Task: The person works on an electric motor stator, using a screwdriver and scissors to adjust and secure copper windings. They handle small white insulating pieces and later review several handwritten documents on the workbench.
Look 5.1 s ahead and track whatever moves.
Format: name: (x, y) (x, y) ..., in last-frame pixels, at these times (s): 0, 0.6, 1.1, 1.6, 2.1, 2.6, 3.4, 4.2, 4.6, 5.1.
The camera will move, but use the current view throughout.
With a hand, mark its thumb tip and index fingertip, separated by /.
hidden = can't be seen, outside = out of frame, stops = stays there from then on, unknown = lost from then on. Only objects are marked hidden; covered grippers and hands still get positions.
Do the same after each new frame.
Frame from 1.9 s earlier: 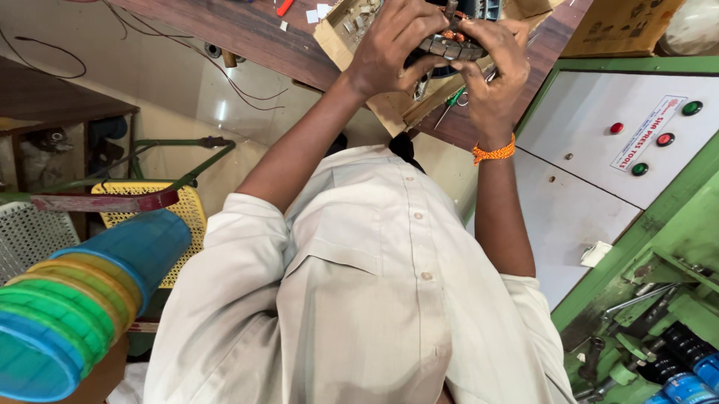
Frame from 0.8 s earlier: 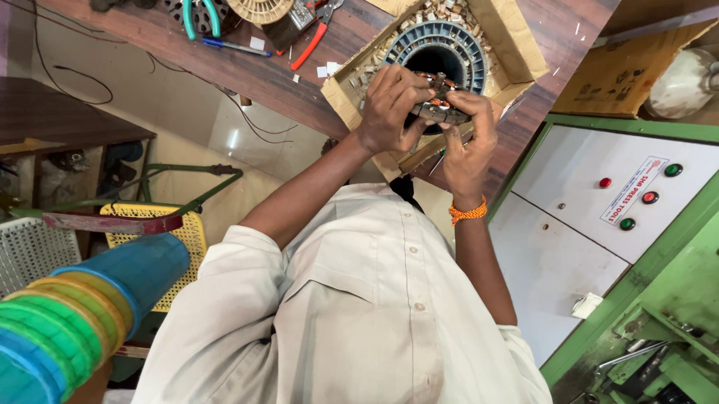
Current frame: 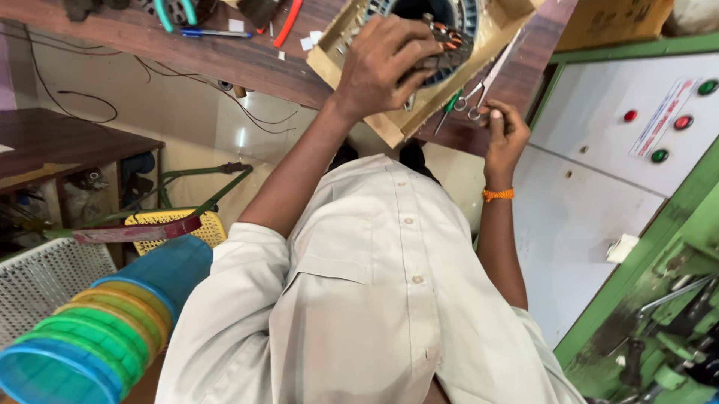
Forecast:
motor stator with copper windings and shaft: (436, 54) (432, 46) (431, 10) (431, 3) (427, 4) (431, 9) (432, 54) stops
green-handled screwdriver: (448, 108) (458, 100) (534, 63) outside (467, 8) (460, 31) (525, 90) (561, 96) (446, 71) (406, 62)
left hand: (427, 73)/(431, 48) (423, 65)/(432, 27) (427, 15)/outside (433, 14)/outside (434, 21)/outside (437, 16)/outside (417, 67)/(430, 37) (424, 79)/(420, 34) (417, 72)/(412, 17) (429, 70)/(441, 37)
right hand: (494, 107)/(487, 100) (444, 90)/(468, 56) (531, 50)/(574, 16) outside outside outside (529, 64)/(540, 52) (581, 77)/(579, 73) (476, 59)/(497, 47) (453, 47)/(474, 33)

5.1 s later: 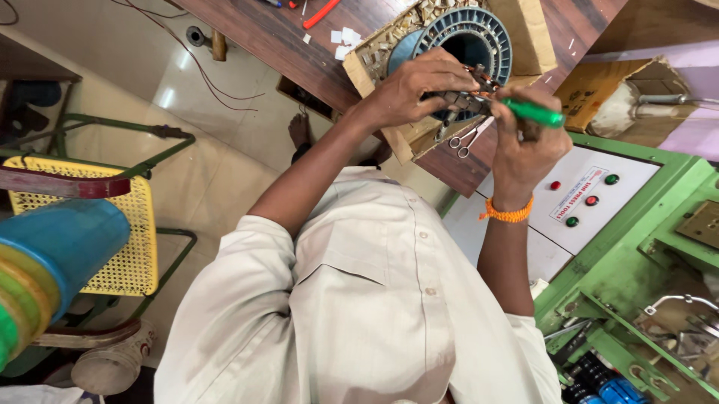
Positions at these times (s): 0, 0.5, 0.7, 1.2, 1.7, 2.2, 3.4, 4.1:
motor stator with copper windings and shaft: (463, 92) (466, 98) (475, 102) (476, 74) (475, 69) (481, 69) (477, 66) (472, 84)
green-handled screwdriver: (513, 107) (521, 73) (574, 115) (545, 112) (539, 78) (536, 96) (523, 118) (483, 120)
left hand: (452, 107)/(477, 84) (461, 109)/(483, 82) (457, 111)/(489, 83) (467, 87)/(486, 57) (470, 82)/(498, 44) (483, 77)/(504, 51) (465, 73)/(487, 52) (447, 97)/(478, 67)
right hand: (495, 98)/(515, 92) (502, 74)/(520, 59) (576, 107)/(584, 93) (539, 100)/(545, 95) (523, 64)/(532, 63) (523, 84)/(528, 82) (510, 96)/(515, 97) (510, 111)/(507, 106)

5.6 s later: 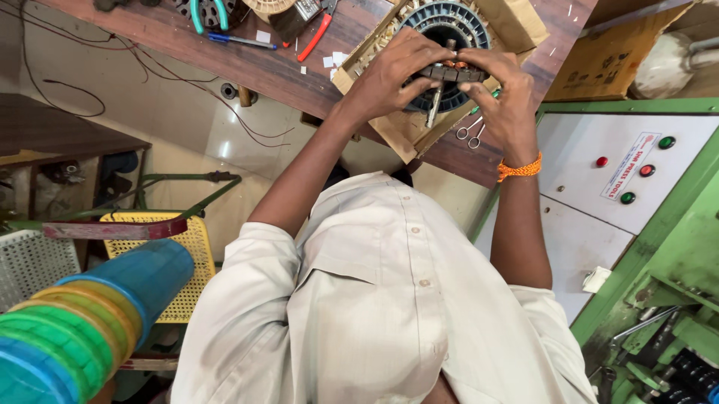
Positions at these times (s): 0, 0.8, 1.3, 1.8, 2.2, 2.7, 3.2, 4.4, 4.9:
steel scissors: (482, 121) (482, 121) (482, 121) (482, 121) (474, 137) (492, 172) (442, 166) (453, 156) (477, 157)
small white insulating paper piece: (328, 62) (328, 62) (328, 62) (324, 55) (321, 49) (317, 42) (428, 102) (455, 104) (446, 72)
left hand: (434, 85)/(451, 51) (434, 93)/(437, 49) (335, 83)/(323, 50) (307, 107)/(315, 103) (302, 64)/(301, 59) (312, 43)/(314, 26) (420, 99)/(427, 93) (457, 100)/(457, 102) (442, 74)/(444, 73)
right hand: (463, 88)/(465, 54) (461, 93)/(471, 59) (499, 149)/(496, 150) (458, 134)/(471, 127) (464, 155)/(483, 143) (462, 177)/(469, 164) (410, 209)/(411, 174) (415, 197)/(414, 165) (434, 193)/(433, 169)

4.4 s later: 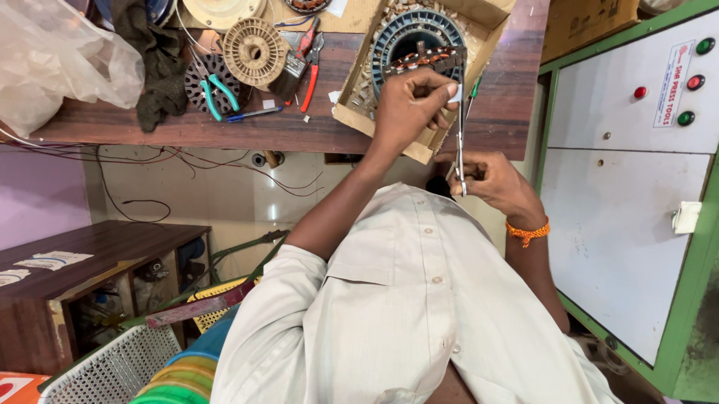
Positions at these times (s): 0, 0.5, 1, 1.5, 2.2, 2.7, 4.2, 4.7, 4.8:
steel scissors: (461, 137) (487, 131) (457, 122) (454, 131) (527, 107) (485, 86) stops
small white insulating paper piece: (454, 93) (434, 69) (439, 78) (446, 85) (410, 78) (420, 127) (447, 112) (442, 117) (437, 119)
left hand: (452, 89)/(454, 91) (430, 72)/(432, 71) (432, 76)/(437, 70) (440, 81)/(443, 83) (407, 83)/(406, 81) (414, 128)/(408, 126) (443, 117)/(440, 109) (431, 128)/(436, 113) (429, 129)/(432, 116)
right hand: (446, 191)/(436, 162) (464, 181)/(456, 160) (446, 186)/(434, 154) (448, 191)/(433, 161) (507, 138)/(503, 129) (497, 127)/(490, 116) (454, 115)/(456, 109) (453, 121)/(455, 114) (446, 124)/(450, 116)

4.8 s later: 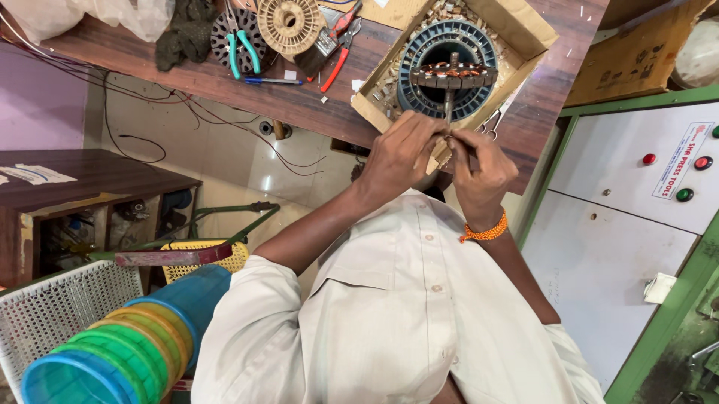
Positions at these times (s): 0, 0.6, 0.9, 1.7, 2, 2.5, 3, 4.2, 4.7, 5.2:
motor stator with copper windings and shaft: (454, 76) (454, 76) (454, 76) (454, 76) (454, 76) (454, 70) (456, 57) (465, 58) (456, 58) (461, 65)
small white insulating paper piece: (447, 132) (454, 144) (451, 136) (448, 156) (449, 148) (525, 111) (512, 99) (480, 54) (474, 63) (468, 71)
left hand: (437, 140)/(443, 127) (448, 142)/(446, 138) (440, 137)/(439, 129) (442, 163)/(447, 147) (445, 151)/(452, 138) (451, 87)/(472, 35) (457, 63)/outside (459, 65)/(472, 38) (464, 73)/(479, 35) (464, 80)/(466, 60)
right hand: (454, 139)/(460, 133) (459, 146)/(467, 140) (455, 136)/(456, 131) (452, 152)/(451, 150) (453, 148)/(454, 149) (530, 110)/(535, 104) (519, 96)/(525, 95) (488, 58)/(488, 51) (481, 65)/(485, 59) (476, 73)/(481, 70)

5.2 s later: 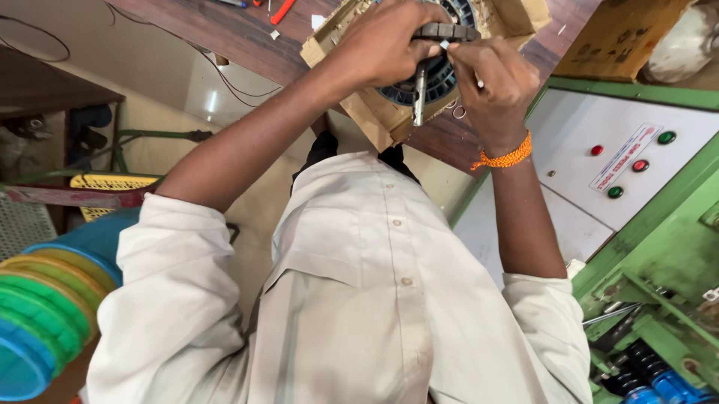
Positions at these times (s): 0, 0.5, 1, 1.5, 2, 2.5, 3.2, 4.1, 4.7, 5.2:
motor stator with copper windings and shaft: (438, 33) (443, 32) (447, 26) (431, 75) (432, 79) (429, 78) (427, 77) (426, 74) (420, 75) (425, 52)
small white insulating paper piece: (445, 45) (451, 41) (449, 34) (436, 83) (438, 91) (437, 93) (440, 94) hidden hidden hidden
left hand: (439, 50)/(446, 24) (446, 49)/(453, 16) (445, 47)/(453, 18) (423, 96)/(444, 54) (432, 93)/(428, 55) (432, 90)/(418, 59) (428, 88)/(417, 63) (421, 95)/(429, 64) (409, 92)/(418, 56) (408, 59)/(420, 29)
right hand: (453, 50)/(460, 49) (457, 56)/(452, 45) (454, 46)/(449, 31) (440, 79)/(473, 64) (441, 86)/(456, 54) (438, 85)/(448, 61) (439, 85)/(446, 69) (491, 101)/(486, 92) (462, 71)/(500, 45) (456, 82)/(487, 45)

